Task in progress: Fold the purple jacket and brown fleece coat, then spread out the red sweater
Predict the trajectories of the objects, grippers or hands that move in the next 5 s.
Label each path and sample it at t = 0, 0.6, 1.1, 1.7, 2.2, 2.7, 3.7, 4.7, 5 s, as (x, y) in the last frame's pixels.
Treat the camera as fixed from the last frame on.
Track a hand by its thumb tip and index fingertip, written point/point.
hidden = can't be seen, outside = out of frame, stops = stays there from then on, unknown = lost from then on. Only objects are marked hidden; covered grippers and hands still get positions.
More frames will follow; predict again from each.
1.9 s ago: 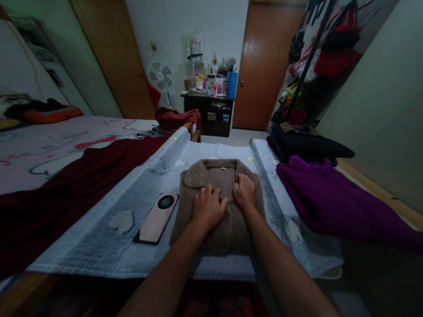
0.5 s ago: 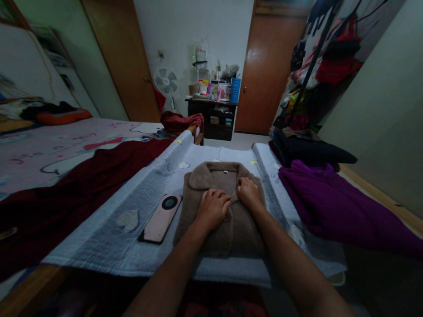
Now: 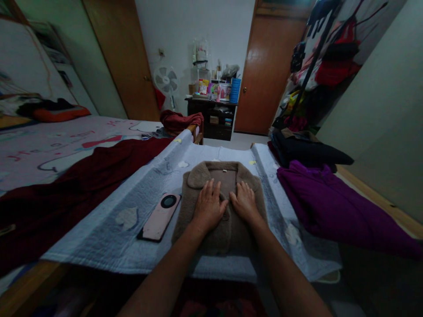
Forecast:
left hand: (225, 201)/(219, 184) (206, 190)/(204, 178) (211, 182)/(203, 173) (221, 198)/(222, 188) (218, 199)/(221, 192) (219, 195)/(219, 195) (219, 196)/(216, 187) (220, 197)/(217, 186) (215, 177)/(208, 169)
right hand: (232, 193)/(238, 184) (235, 196)/(238, 185) (235, 196)/(238, 185) (235, 195)/(237, 185) (235, 196)/(236, 186) (229, 197)/(235, 187) (239, 190)/(240, 182) (240, 174)/(239, 173) (240, 176)/(238, 168)

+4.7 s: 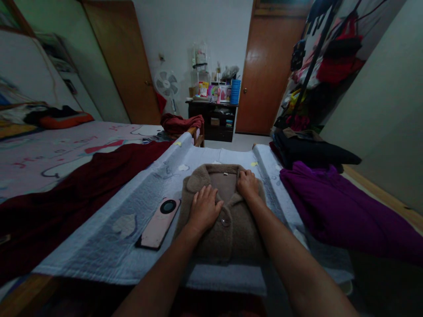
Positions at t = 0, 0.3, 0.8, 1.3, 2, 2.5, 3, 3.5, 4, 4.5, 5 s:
left hand: (221, 202)/(217, 190) (215, 181)/(208, 172) (215, 182)/(208, 171) (215, 182)/(208, 171) (215, 182)/(207, 171) (216, 182)/(208, 171) (215, 183)/(212, 174) (215, 183)/(212, 174) (216, 183)/(212, 174) (217, 182)/(212, 176) (223, 184)/(212, 175)
right hand: (241, 177)/(240, 175) (241, 179)/(239, 171) (239, 181)/(238, 172) (239, 182)/(239, 172) (239, 181)/(239, 172) (239, 181)/(239, 172) (228, 184)/(239, 172) (230, 184)/(239, 172) (230, 182)/(238, 172) (222, 194)/(237, 173) (227, 187)/(237, 173)

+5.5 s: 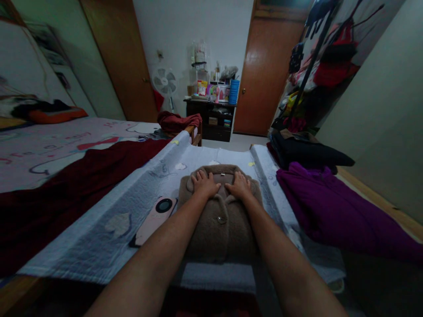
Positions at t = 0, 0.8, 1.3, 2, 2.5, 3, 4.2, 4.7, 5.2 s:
brown fleece coat: (219, 212) (218, 213) (218, 212) (219, 212) (219, 211) (220, 211) (221, 210) (228, 204) (311, 164)
left hand: (220, 184)/(210, 174) (192, 181)/(185, 177) (195, 177)/(192, 176) (192, 176)/(183, 169) unknown
right hand: (227, 184)/(236, 173) (252, 181)/(256, 184) (252, 181)/(255, 180) (249, 182)/(253, 179) (231, 191)/(238, 182) (248, 191)/(254, 183) (252, 201)/(249, 195) (265, 189)/(261, 181) (362, 157)/(350, 154)

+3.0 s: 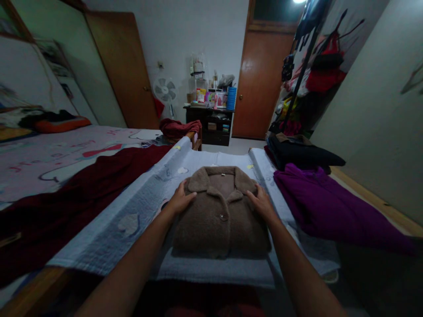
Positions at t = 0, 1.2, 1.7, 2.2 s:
brown fleece coat: (221, 211) (222, 209) (229, 202) (300, 163)
right hand: (247, 191)/(252, 184) (251, 200)/(248, 194) (262, 188)/(259, 181) (343, 156)/(335, 154)

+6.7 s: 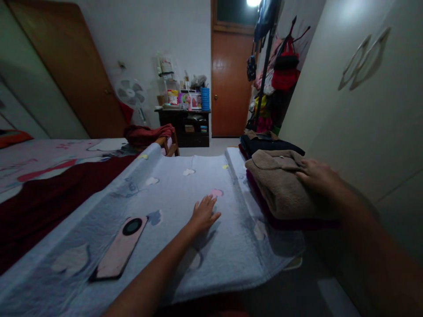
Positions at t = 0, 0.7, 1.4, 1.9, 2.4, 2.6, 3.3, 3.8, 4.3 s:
brown fleece coat: (290, 184) (279, 183) stops
dark red sweater: (53, 201) (53, 201) (53, 201) outside outside outside (28, 206) (78, 203) (88, 204)
left hand: (218, 213)/(217, 199) (194, 219)/(193, 207) (136, 189)/(137, 182) (66, 201)/(62, 196) unknown
right hand: (294, 168)/(298, 164) (202, 203)/(202, 199) stops

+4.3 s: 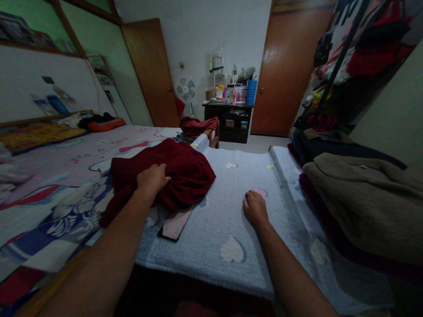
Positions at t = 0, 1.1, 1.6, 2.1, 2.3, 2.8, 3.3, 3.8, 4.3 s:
dark red sweater: (163, 176) (200, 173) (204, 175) (205, 175) (210, 179) (224, 194) (222, 194) (232, 196) (236, 205)
left hand: (170, 178)/(165, 171) (252, 182)/(251, 182) (205, 208)/(211, 178) (215, 186)/(221, 178) (237, 186)/(241, 176) (253, 226)/(251, 200) (233, 222)/(233, 201) (255, 214)/(254, 205) (216, 207)/(220, 189)
right hand: (246, 200)/(245, 196) (249, 195)/(247, 186) (257, 192)/(253, 187) (249, 192)/(254, 183) (258, 189)/(261, 184) (271, 186)/(267, 183) (259, 193)/(267, 181) (257, 160)/(251, 150) (267, 201)/(273, 184)

